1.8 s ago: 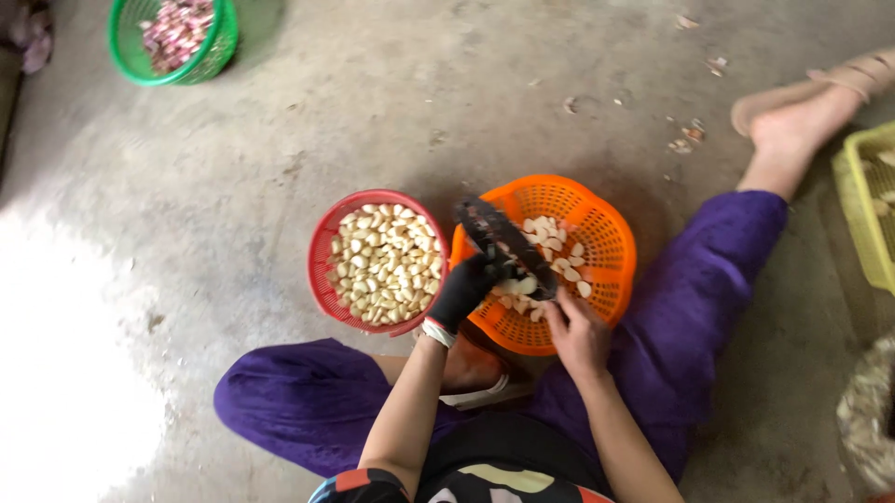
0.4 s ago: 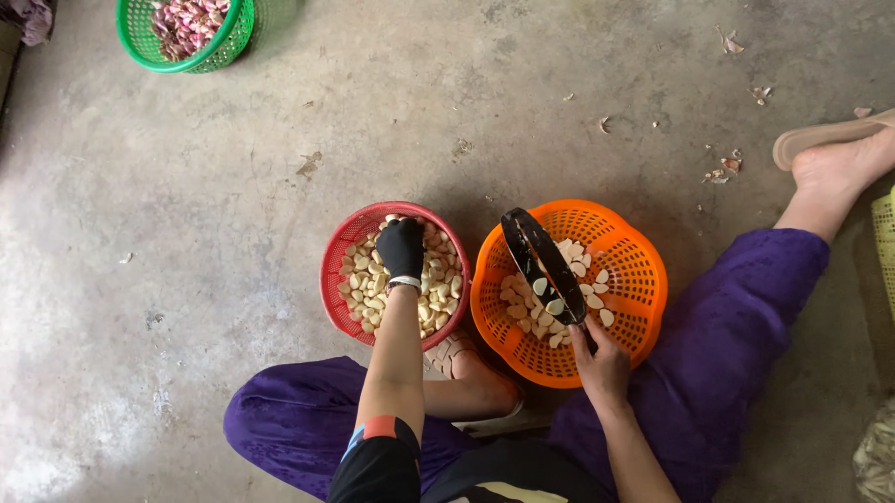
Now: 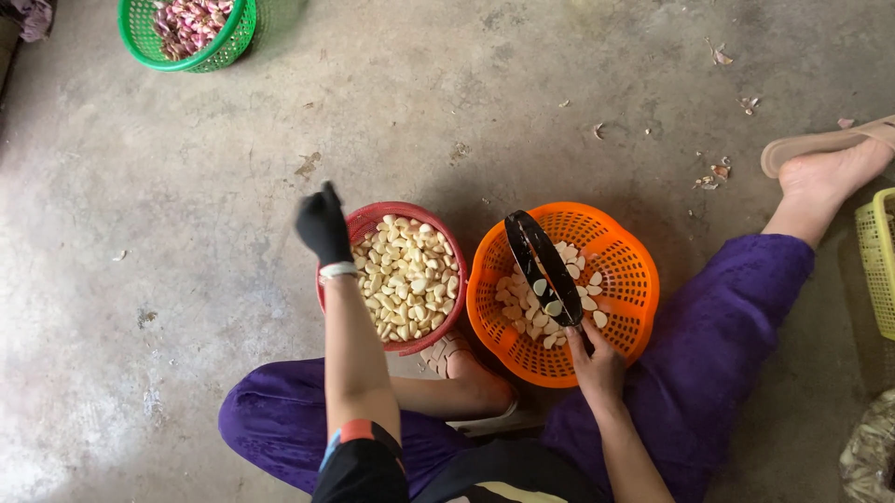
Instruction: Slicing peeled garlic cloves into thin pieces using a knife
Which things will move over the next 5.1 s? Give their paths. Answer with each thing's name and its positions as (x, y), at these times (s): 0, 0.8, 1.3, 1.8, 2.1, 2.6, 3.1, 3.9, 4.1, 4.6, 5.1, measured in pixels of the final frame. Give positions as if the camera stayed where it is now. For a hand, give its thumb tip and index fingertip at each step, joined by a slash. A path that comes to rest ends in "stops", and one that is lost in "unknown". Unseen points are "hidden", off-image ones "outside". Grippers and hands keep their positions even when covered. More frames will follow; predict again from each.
black slicing knife: (543, 267) (536, 267) (508, 270) (526, 265) (525, 267) (523, 268) (524, 270) (541, 264) (517, 271) (503, 282) (518, 269)
left hand: (336, 188)/(341, 204) (420, 243)/(415, 234) (493, 267)/(494, 269) (510, 290)/(514, 290) (513, 288)/(515, 278) (515, 276)/(521, 270) (516, 275)/(515, 273) (427, 254)/(422, 242) (459, 258)/(454, 245) (488, 278)/(492, 278) (511, 265)/(498, 246)
right hand: (568, 330)/(579, 318) (564, 329)/(574, 320) (548, 336)/(548, 317) (558, 333)/(556, 317) (557, 336)/(556, 322) (557, 334)/(565, 321) (557, 332)/(571, 317) (568, 329)/(580, 316) (548, 337)/(552, 324) (544, 341)/(550, 322) (550, 334)/(558, 317)

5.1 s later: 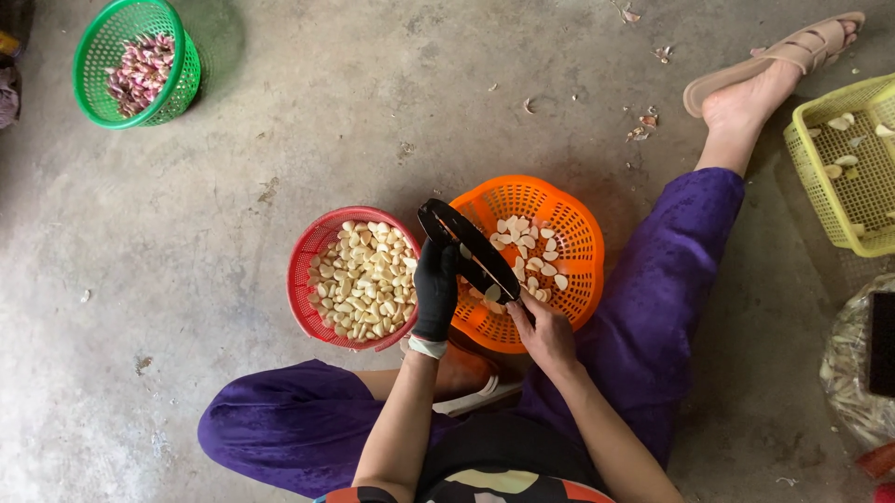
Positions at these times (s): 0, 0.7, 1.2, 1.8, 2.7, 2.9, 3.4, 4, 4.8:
black slicing knife: (470, 250) (470, 251) (490, 243) (461, 258) (463, 250) (455, 265) (468, 254) (468, 254) (485, 244)
left hand: (455, 246)/(443, 231) (456, 245)/(452, 247) (403, 266)/(408, 262) (390, 285)/(389, 281) (456, 274)/(461, 268) (451, 266)/(451, 269) (458, 277)/(454, 270) (457, 245)/(454, 251) (398, 267)/(395, 265)
right hand: (510, 305)/(517, 288) (510, 304)/(522, 290) (529, 299)/(540, 283) (504, 311)/(512, 295) (506, 305)/(509, 284) (503, 311)/(506, 289) (510, 306)/(517, 282) (510, 307)/(520, 283) (520, 300)/(530, 279)

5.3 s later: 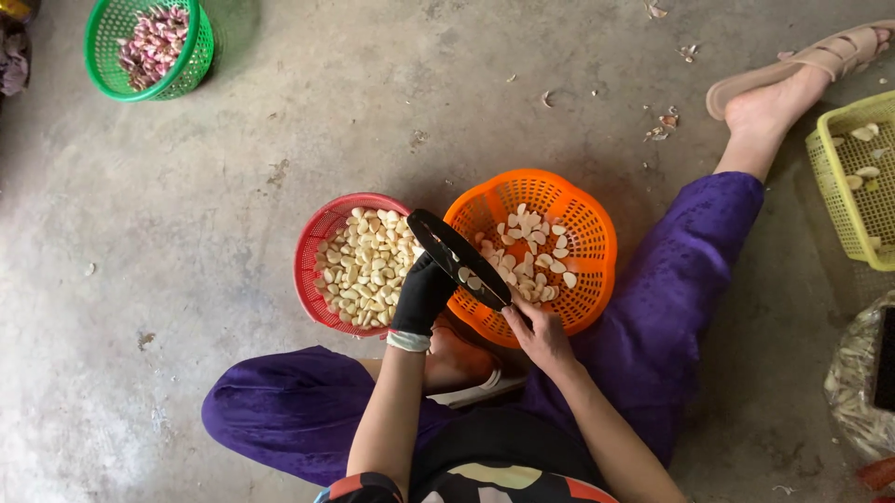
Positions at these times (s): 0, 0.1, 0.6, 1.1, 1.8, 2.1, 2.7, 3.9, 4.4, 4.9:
black slicing knife: (460, 260) (458, 259) (470, 248) (475, 248) (485, 238) (489, 238) (492, 238) (473, 245) (474, 249) (492, 243)
left hand: (449, 257)/(448, 251) (453, 259)/(454, 255) (459, 265)/(458, 256) (462, 251)/(466, 246) (495, 272)/(500, 270) (499, 275)/(495, 268) (385, 261)/(382, 256) (461, 264)/(461, 249) (462, 243)/(464, 249) (500, 266)/(491, 270)
right hand: (501, 309)/(505, 288) (504, 310)/(508, 288) (512, 308)/(518, 286) (517, 304)/(526, 281) (529, 292)/(539, 272) (531, 297)/(542, 282) (532, 298)/(541, 282) (514, 304)/(522, 284) (517, 303)/(525, 281) (531, 299)/(546, 275)

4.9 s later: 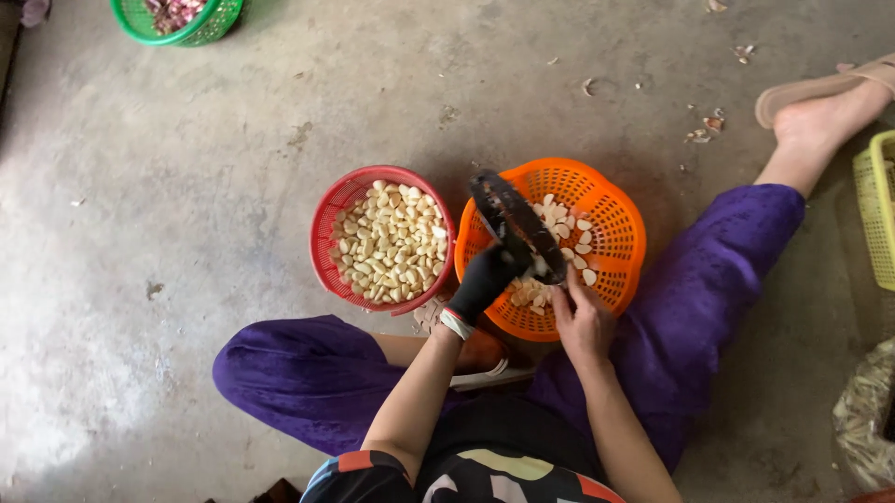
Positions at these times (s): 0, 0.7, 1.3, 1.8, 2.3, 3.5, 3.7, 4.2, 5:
black slicing knife: (517, 228) (507, 229) (485, 237) (493, 228) (498, 235) (494, 233) (500, 229) (521, 216) (509, 225)
left hand: (523, 252)/(512, 255) (421, 234)/(420, 224) (470, 244)/(476, 241) (486, 245)/(490, 240) (484, 242)/(490, 228) (497, 246)/(496, 249) (516, 261)/(519, 258) (413, 238)/(413, 235) (426, 260)/(423, 251)
right hand: (552, 288)/(569, 266) (539, 292)/(548, 272) (526, 293)/(532, 274) (532, 291)/(538, 270) (538, 293)/(546, 271) (540, 286)/(552, 264) (543, 285)/(552, 269) (555, 283)/(566, 268) (544, 287)/(556, 271)

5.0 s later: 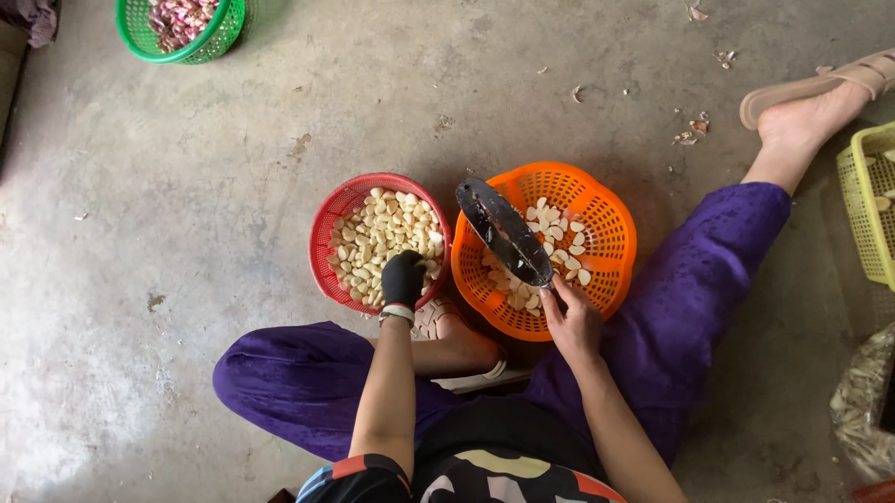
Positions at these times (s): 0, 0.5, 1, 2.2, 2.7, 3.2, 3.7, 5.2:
black slicing knife: (505, 232) (476, 244) (475, 254) (479, 252) (481, 251) (493, 242) (504, 232) (490, 238)
left hand: (424, 267)/(421, 259) (466, 253)/(468, 249) (467, 260)/(471, 258) (472, 242)/(470, 250) (471, 241)/(469, 246) (496, 263)/(495, 263) (407, 254)/(402, 252) (480, 260)/(480, 254)
right hand: (540, 292)/(551, 277) (519, 301)/(526, 283) (517, 306)/(522, 291) (523, 303)/(533, 287) (524, 303)/(535, 286) (535, 296)/(548, 280) (541, 296)/(552, 281) (524, 298)/(529, 283)

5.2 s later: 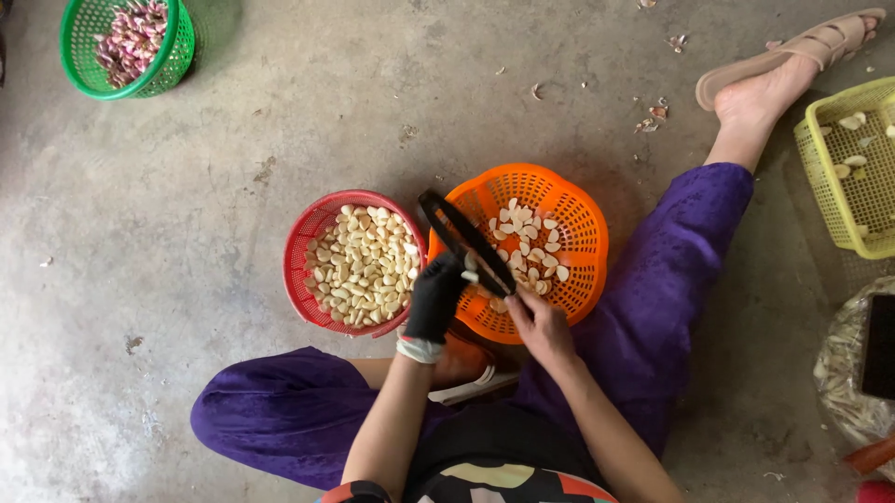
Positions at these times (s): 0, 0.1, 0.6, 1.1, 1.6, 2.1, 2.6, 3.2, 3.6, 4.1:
black slicing knife: (467, 243) (451, 263) (468, 244) (467, 246) (504, 224) (472, 243) (453, 252) (465, 246) (469, 241) (467, 250)
left hand: (459, 266)/(458, 260) (445, 261)/(443, 257) (453, 251)/(455, 247) (451, 231)/(451, 244) (377, 256)/(379, 254) (399, 249)/(393, 241) (443, 263)/(446, 256) (458, 269)/(440, 242) (460, 241)/(459, 247) (455, 238)/(454, 240)
right hand: (505, 300)/(510, 284) (498, 310)/(504, 294) (508, 298)/(517, 282) (508, 301)/(519, 285) (534, 289)/(543, 273) (507, 300)/(511, 290) (497, 304)/(500, 289) (504, 302)/(512, 288) stops

